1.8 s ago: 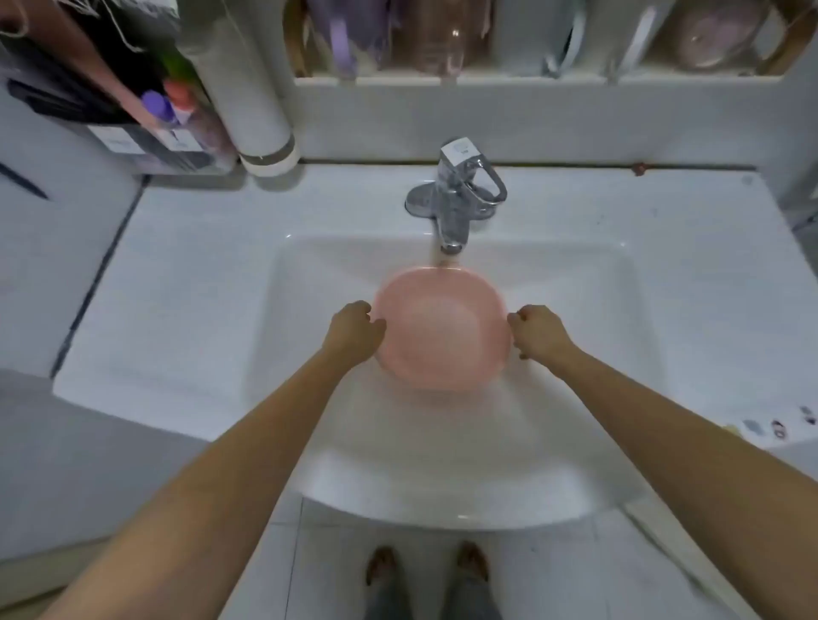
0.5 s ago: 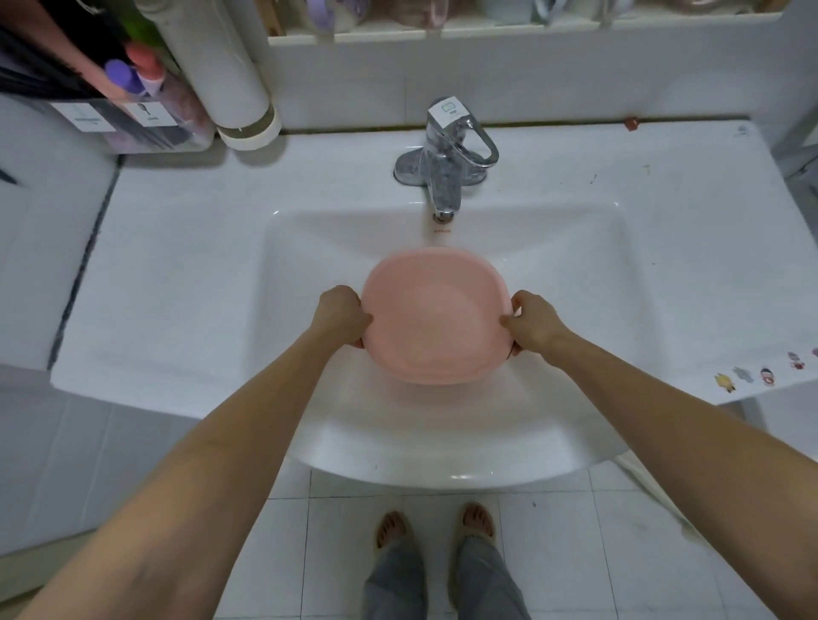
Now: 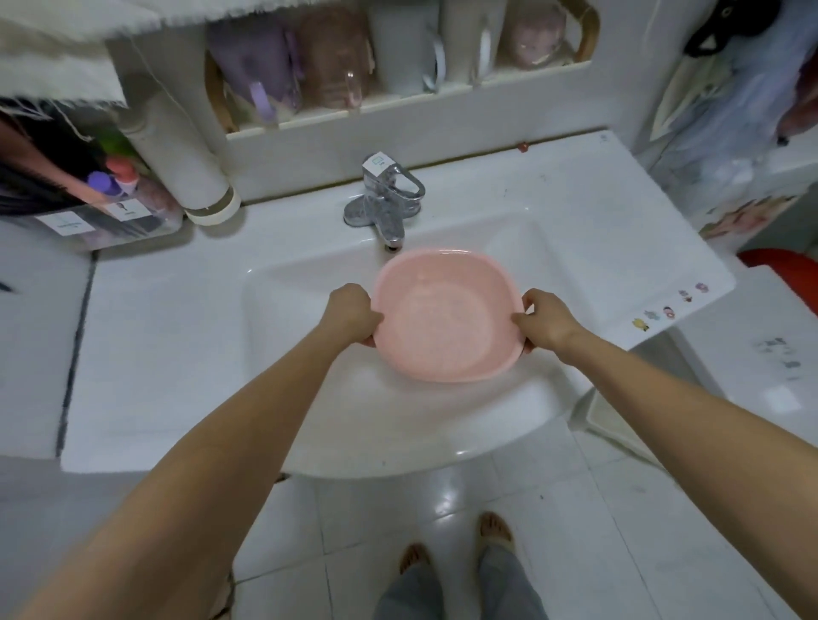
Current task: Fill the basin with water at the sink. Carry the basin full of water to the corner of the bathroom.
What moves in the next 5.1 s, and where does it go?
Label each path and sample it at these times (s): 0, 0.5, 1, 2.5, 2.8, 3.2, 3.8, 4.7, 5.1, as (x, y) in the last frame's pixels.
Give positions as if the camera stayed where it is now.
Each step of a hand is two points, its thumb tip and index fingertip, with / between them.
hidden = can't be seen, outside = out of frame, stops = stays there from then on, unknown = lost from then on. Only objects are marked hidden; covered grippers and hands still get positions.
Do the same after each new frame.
pink plastic basin: (449, 314) (574, 309) outside outside outside outside outside outside outside
left hand: (372, 320)/(374, 324) (480, 286)/(486, 296) (752, 319)/(771, 332) outside outside outside outside outside outside
right hand: (520, 314)/(518, 315) (668, 337)/(665, 337) outside outside outside outside outside outside outside

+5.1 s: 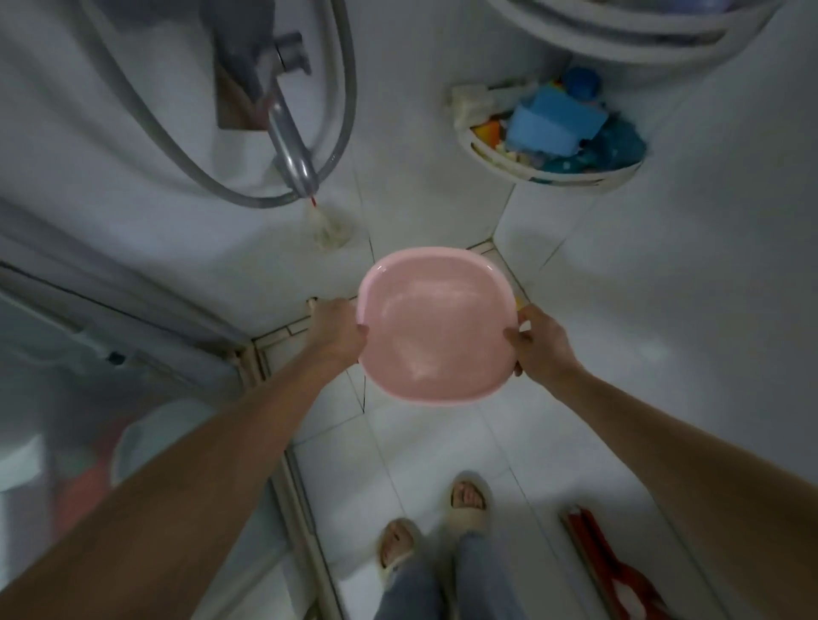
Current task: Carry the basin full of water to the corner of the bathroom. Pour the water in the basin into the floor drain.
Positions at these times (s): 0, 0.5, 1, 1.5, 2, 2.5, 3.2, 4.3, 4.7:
pink plastic basin: (437, 325) (431, 338) (427, 344) (418, 343) (420, 343) (421, 343) (420, 344) stops
left hand: (361, 325)/(354, 330) (383, 342)/(379, 342) (385, 350)/(384, 351) (377, 354)/(376, 357) (378, 354)/(378, 355) (379, 354)/(377, 355) (380, 358)/(378, 360) (374, 357)/(373, 360) (372, 358)/(373, 360)
right hand: (511, 330)/(513, 328) (477, 339)/(477, 338) (466, 342)/(466, 340) (455, 338)/(456, 336) (457, 337)/(458, 335) (458, 336)/(458, 334) (457, 335)/(457, 334) (451, 330)/(452, 329) (451, 330)/(453, 327)

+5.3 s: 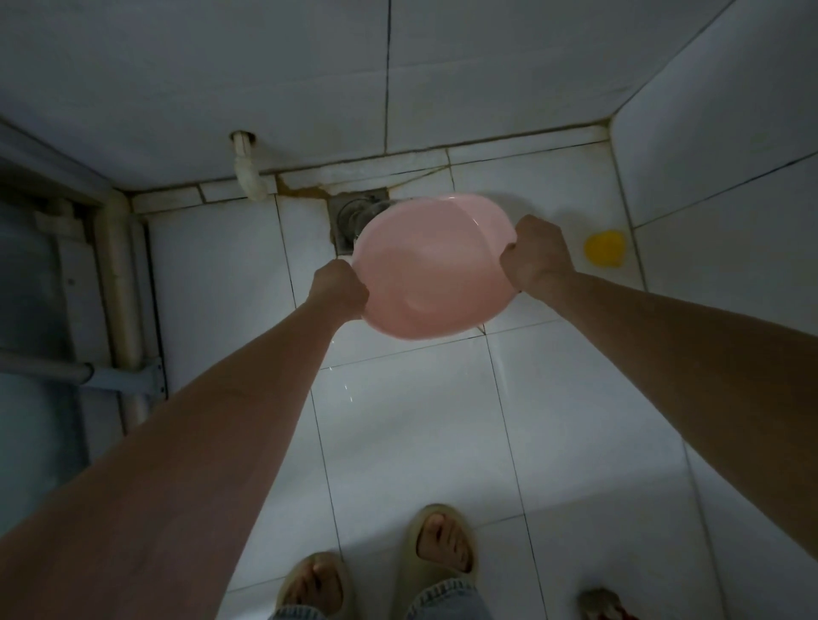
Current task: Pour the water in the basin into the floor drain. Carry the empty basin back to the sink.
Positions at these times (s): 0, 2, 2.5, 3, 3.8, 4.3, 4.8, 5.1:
pink plastic basin: (436, 267) (419, 264) (420, 323) (446, 331) hidden hidden hidden hidden
left hand: (354, 289)/(353, 291) (334, 322)/(352, 331) (322, 329)/(328, 338) (218, 374)/(237, 396) unknown
right hand: (515, 247)/(522, 239) (440, 141)/(434, 148) (509, 280)/(503, 294) (713, 259)/(683, 285) unknown

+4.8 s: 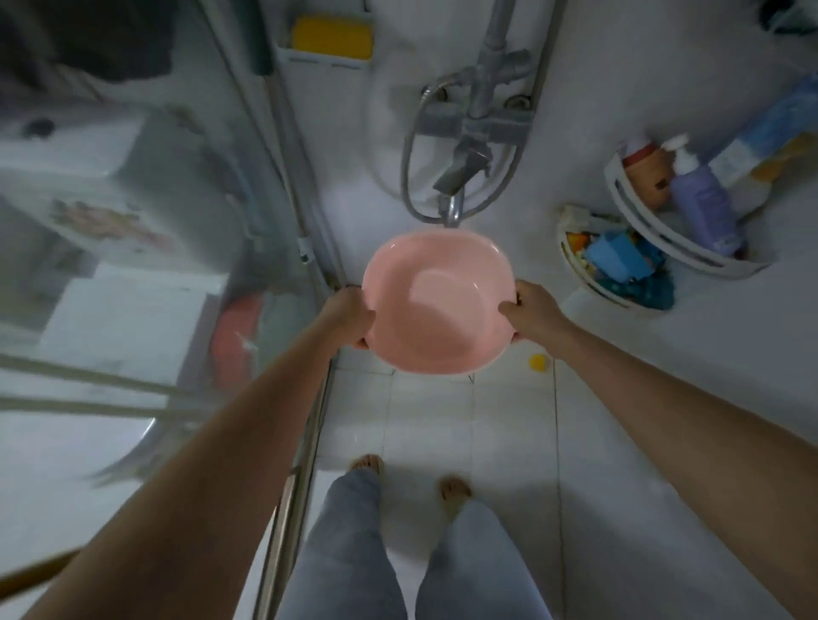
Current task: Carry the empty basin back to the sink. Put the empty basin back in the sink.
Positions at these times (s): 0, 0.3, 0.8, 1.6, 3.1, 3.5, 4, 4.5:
pink plastic basin: (440, 302) (402, 407) outside outside outside outside outside outside
left hand: (367, 317)/(370, 319) (337, 465)/(342, 464) outside outside outside outside outside outside
right hand: (505, 308)/(498, 299) (456, 369)/(447, 366) (269, 594)/(273, 583) outside outside outside outside outside

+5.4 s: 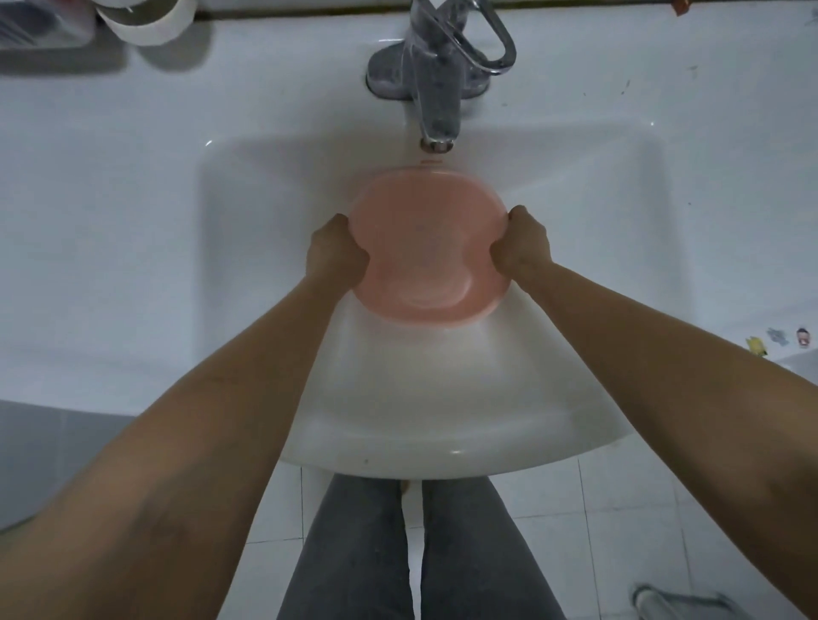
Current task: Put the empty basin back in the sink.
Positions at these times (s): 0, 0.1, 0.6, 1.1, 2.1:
left hand: (351, 250)/(349, 233) (349, 256)/(350, 239) (351, 253)/(351, 238) (369, 239)/(339, 212) (389, 315)/(363, 270)
right hand: (509, 242)/(506, 231) (507, 237)/(503, 225) (505, 239)/(505, 226) (505, 236)/(519, 213) (491, 307)/(513, 260)

